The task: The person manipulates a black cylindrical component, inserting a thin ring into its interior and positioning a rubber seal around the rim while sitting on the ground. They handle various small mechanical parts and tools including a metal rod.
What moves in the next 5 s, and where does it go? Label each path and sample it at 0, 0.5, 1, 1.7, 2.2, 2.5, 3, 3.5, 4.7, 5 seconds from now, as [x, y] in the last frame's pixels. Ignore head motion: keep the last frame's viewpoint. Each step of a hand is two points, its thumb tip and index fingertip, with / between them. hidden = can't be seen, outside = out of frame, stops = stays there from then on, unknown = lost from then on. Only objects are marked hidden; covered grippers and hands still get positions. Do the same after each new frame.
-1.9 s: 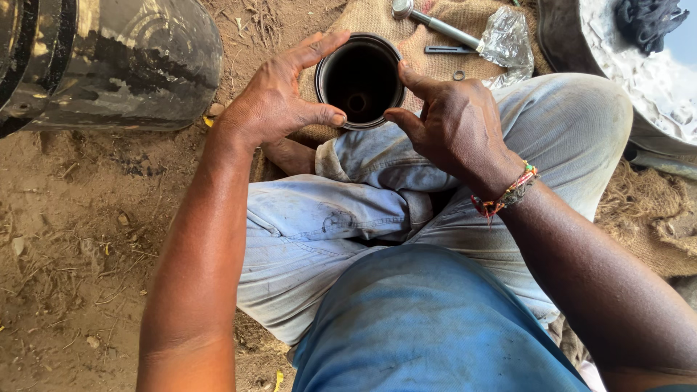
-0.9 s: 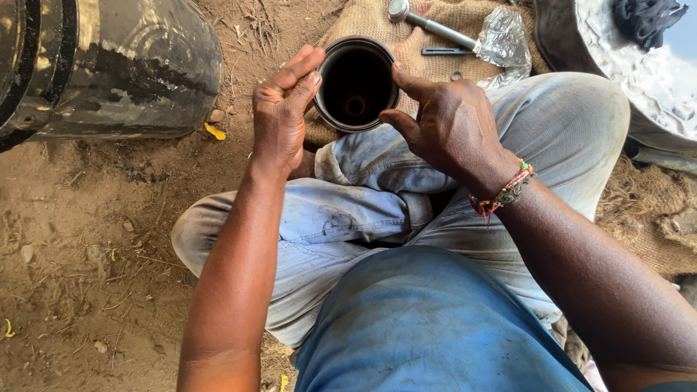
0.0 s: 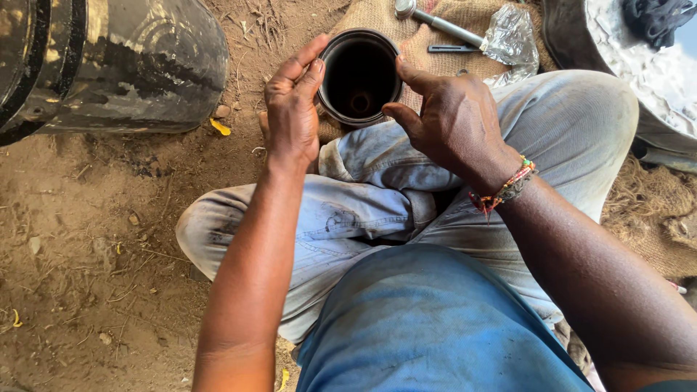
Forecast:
left hand: [320, 66]/[321, 43] [325, 82]/[327, 46] [340, 105]/[326, 40] [353, 124]/[329, 42] [352, 119]/[350, 114] [358, 114]/[349, 74] [343, 109]/[321, 98] [333, 106]/[328, 111] [325, 92]/[315, 70] [325, 85]/[317, 47]

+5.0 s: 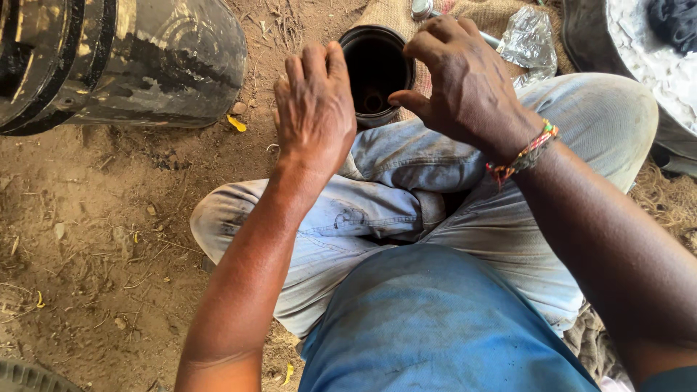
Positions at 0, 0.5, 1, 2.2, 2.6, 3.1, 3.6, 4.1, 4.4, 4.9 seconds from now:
left hand: [337, 83]/[329, 45] [351, 78]/[340, 34] [380, 81]/[356, 16] [348, 42]/[352, 31] [352, 40]/[353, 45] [351, 40]/[353, 39] [336, 75]/[337, 48] [331, 77]/[336, 54] [339, 91]/[334, 55] [350, 117]/[337, 54]
right hand: [396, 101]/[407, 53] [392, 106]/[378, 19] [380, 102]/[372, 9] [386, 34]/[389, 45] [387, 36]/[390, 42] [383, 40]/[371, 36] [384, 43]/[368, 37] [385, 36]/[371, 31] [389, 37]/[372, 31] [388, 43]/[370, 35]

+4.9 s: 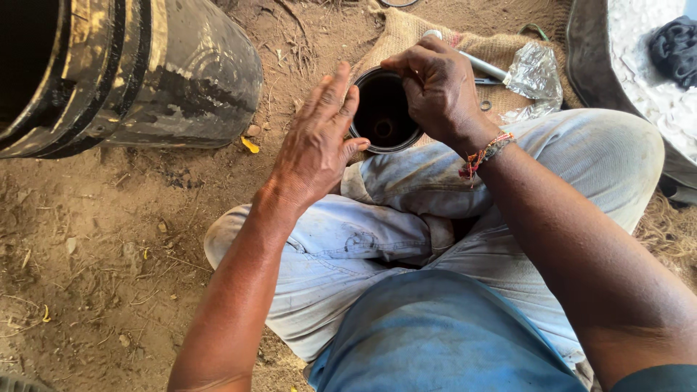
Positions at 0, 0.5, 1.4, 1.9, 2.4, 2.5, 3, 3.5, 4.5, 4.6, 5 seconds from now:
black cylindrical filter housing: [386, 110] [387, 109] [384, 117] [384, 114] [386, 118] [386, 115] [387, 118] [390, 118] [394, 114] [403, 115] [404, 112]
left hand: [366, 143]/[356, 84] [363, 141]/[348, 109] [341, 112]/[350, 91] [344, 119]/[350, 89] [345, 115]/[350, 95] [345, 113]/[349, 91] [345, 121]/[348, 99] [349, 117]/[347, 93] [361, 109]/[367, 80] [387, 119]/[385, 77] [414, 126]/[385, 70]
right hand: [406, 75]/[389, 68] [413, 73]/[396, 70] [413, 105]/[397, 77] [408, 139]/[403, 75] [411, 143]/[406, 81] [409, 143]/[405, 79] [406, 156]/[406, 79] [404, 154]/[406, 79] [404, 153]/[409, 76] [405, 149]/[407, 75] [411, 148]/[408, 75]

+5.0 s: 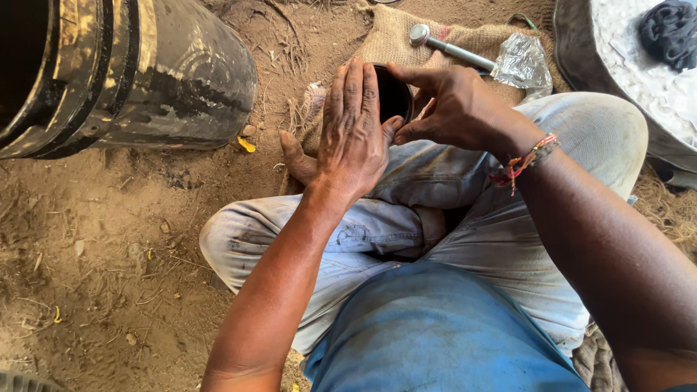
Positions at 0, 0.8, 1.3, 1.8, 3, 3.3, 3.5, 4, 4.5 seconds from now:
right hand: [396, 138]/[389, 66] [405, 101]/[399, 80] [414, 100]/[411, 85] [405, 107]/[401, 77] [408, 109]/[395, 73] stops

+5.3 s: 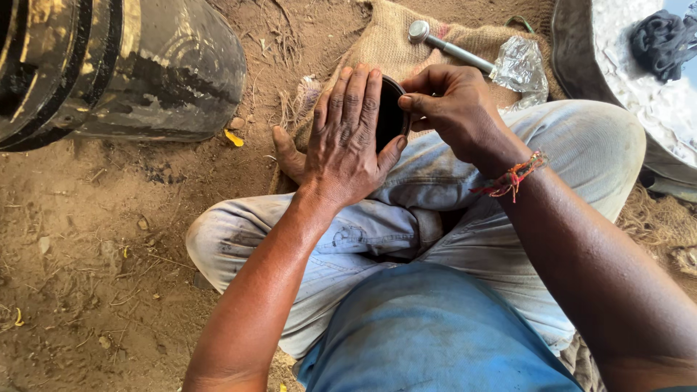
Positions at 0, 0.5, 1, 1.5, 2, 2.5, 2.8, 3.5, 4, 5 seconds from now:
thin black rubber seal ring: [372, 113] [372, 116] [374, 115] [371, 118] [374, 116] [379, 116] [378, 120] [388, 118] [378, 120] [378, 118]
left hand: [403, 139]/[373, 72] [400, 144]/[372, 76] [402, 143]/[372, 74] [401, 138]/[343, 74] [404, 141]/[349, 73] [408, 143]/[354, 68] [407, 146]/[358, 68] [422, 151]/[364, 69] [393, 116]/[358, 72] [346, 90]/[351, 82]
right hand: [404, 97]/[400, 93] [389, 83]/[390, 89] [389, 79]/[391, 84] [390, 81]/[391, 87] [368, 73]/[376, 80] [369, 69]/[373, 77] [372, 75]/[380, 83] [376, 71]/[387, 73] [371, 73]/[385, 77] [370, 67]/[387, 71]

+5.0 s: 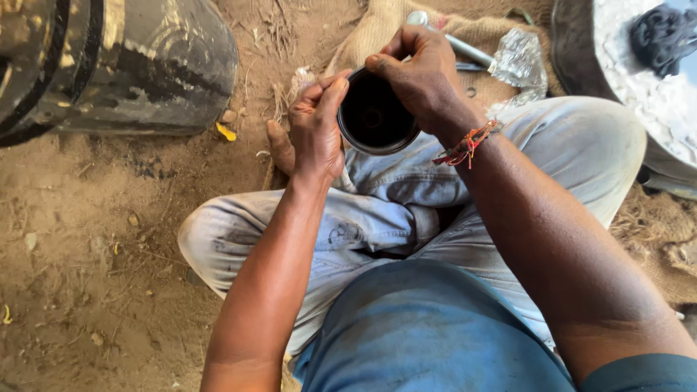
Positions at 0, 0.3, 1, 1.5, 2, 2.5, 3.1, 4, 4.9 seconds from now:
black cylindrical filter housing: [378, 111] [376, 110] [377, 111] [377, 111] [381, 106] [380, 111] [375, 103] [377, 94] [383, 92]
thin black rubber seal ring: [378, 110] [377, 109] [378, 110] [376, 110] [382, 104] [380, 110] [375, 102] [377, 93] [383, 92]
left hand: [346, 81]/[351, 72] [342, 84]/[350, 72] [344, 78]/[350, 71] [331, 98]/[344, 78] [346, 85]/[355, 67] [339, 108]/[343, 81] [342, 117]/[333, 80] [362, 139]/[348, 68] [345, 111]/[358, 60]
right hand: [372, 57]/[389, 61] [365, 58]/[371, 62] [350, 68]/[367, 67] [354, 68]/[373, 65] [357, 65]/[373, 62] [352, 66]/[372, 65] [351, 56]/[369, 56] [348, 45]/[365, 46] [410, 63]/[413, 51]

